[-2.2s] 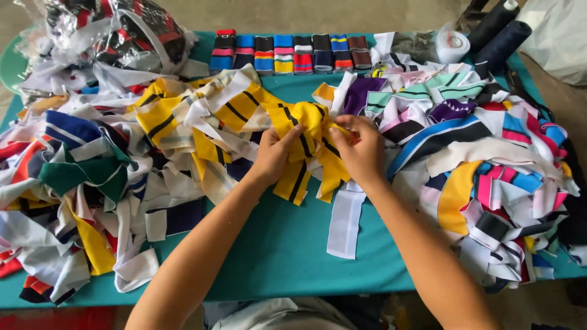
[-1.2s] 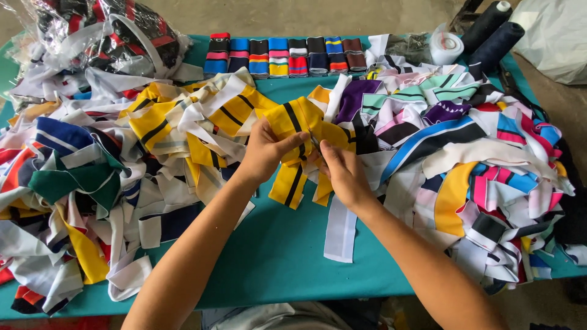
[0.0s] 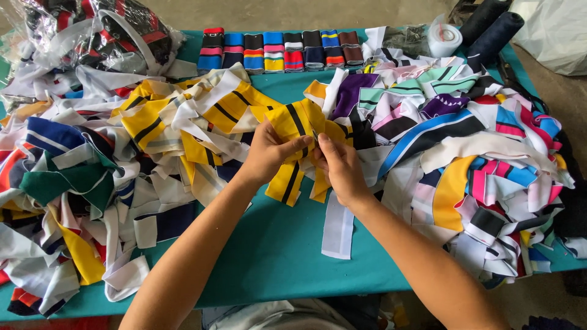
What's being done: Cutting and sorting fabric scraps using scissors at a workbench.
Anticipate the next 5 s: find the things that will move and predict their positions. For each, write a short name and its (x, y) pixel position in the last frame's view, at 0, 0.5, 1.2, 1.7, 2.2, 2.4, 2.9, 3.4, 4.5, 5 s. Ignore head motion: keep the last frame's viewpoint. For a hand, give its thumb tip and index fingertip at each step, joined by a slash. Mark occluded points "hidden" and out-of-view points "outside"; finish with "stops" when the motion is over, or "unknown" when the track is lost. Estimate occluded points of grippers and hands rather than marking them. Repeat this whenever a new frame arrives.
small red and black thread snips: (316, 137) (318, 138) (320, 143) (319, 144) (319, 141) (319, 141) (320, 143) stops
left hand: (315, 139)/(309, 123) (317, 144)/(311, 124) (318, 145)/(310, 125) (317, 146)/(309, 123) (318, 147)/(310, 123) (319, 148)/(312, 124) (322, 154)/(315, 128) (322, 155)/(315, 129) (322, 164)/(317, 132) (322, 162)/(316, 132)

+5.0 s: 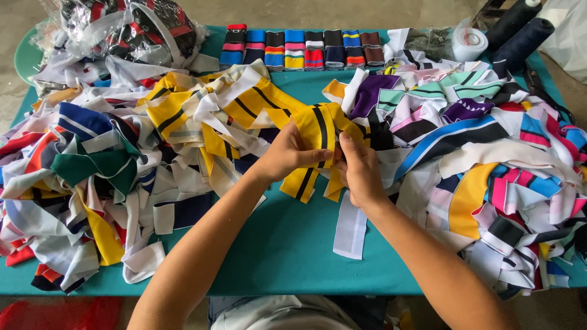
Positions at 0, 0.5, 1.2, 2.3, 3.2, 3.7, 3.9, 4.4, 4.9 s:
small red and black thread snips: (338, 145) (341, 146) (340, 146) (340, 143) (337, 143) (338, 143) (338, 143) (337, 142) (354, 134)
left hand: (337, 160)/(333, 130) (339, 166)/(335, 135) (334, 170)/(333, 137) (333, 171)/(334, 144) (336, 170)/(330, 150) (337, 173)/(334, 151) (335, 174)/(334, 150) (325, 171)/(326, 145) (326, 158)/(327, 139)
right hand: (345, 124)/(339, 154) (345, 122)/(340, 152) (345, 132)/(338, 156) (347, 132)/(337, 157) (342, 131)/(338, 159) (342, 131)/(338, 159) (342, 133)/(338, 159) (342, 132)/(337, 160) (343, 128)/(357, 140)

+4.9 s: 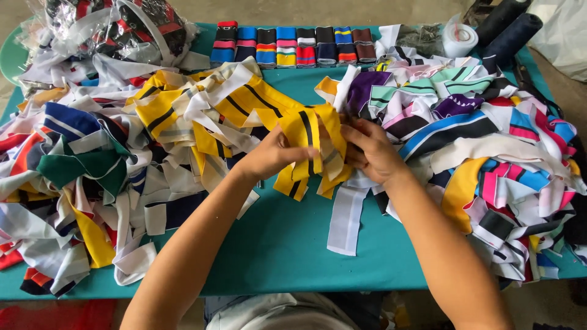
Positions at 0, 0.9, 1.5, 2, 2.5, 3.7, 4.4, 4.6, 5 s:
yellow fabric with black stripes: (310, 134) (310, 140) (312, 131) (320, 131) (322, 149) (319, 143) (315, 142) (310, 137) (311, 128)
small red and black thread snips: (349, 128) (350, 137) (358, 129) (373, 132) (353, 135) (360, 137) (345, 151) (335, 156) (337, 151)
left hand: (321, 153)/(321, 133) (296, 117)/(280, 121) (299, 108)/(306, 103) (301, 115)/(294, 66) (319, 150)/(328, 113) (311, 130)/(308, 97) (309, 135)/(305, 104) (303, 126)/(296, 92) (316, 132)/(306, 82)
right hand: (337, 123)/(351, 134) (322, 148)/(328, 135) (332, 134)/(337, 124) (349, 126)/(355, 117) (338, 137)/(335, 128) (333, 135)/(339, 119) (349, 120)/(336, 154) (338, 129)/(329, 163) (340, 129)/(329, 155)

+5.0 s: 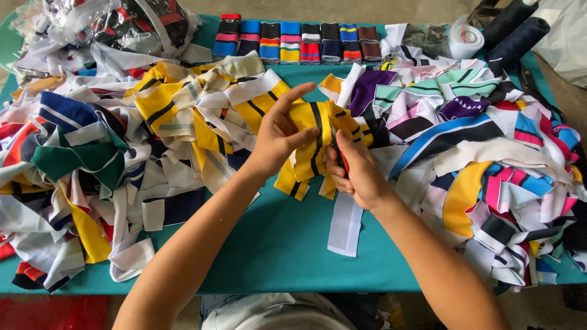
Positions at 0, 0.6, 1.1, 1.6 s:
left hand: (319, 132)/(310, 81) (326, 135)/(326, 94) (326, 134)/(323, 93) (326, 134)/(327, 101)

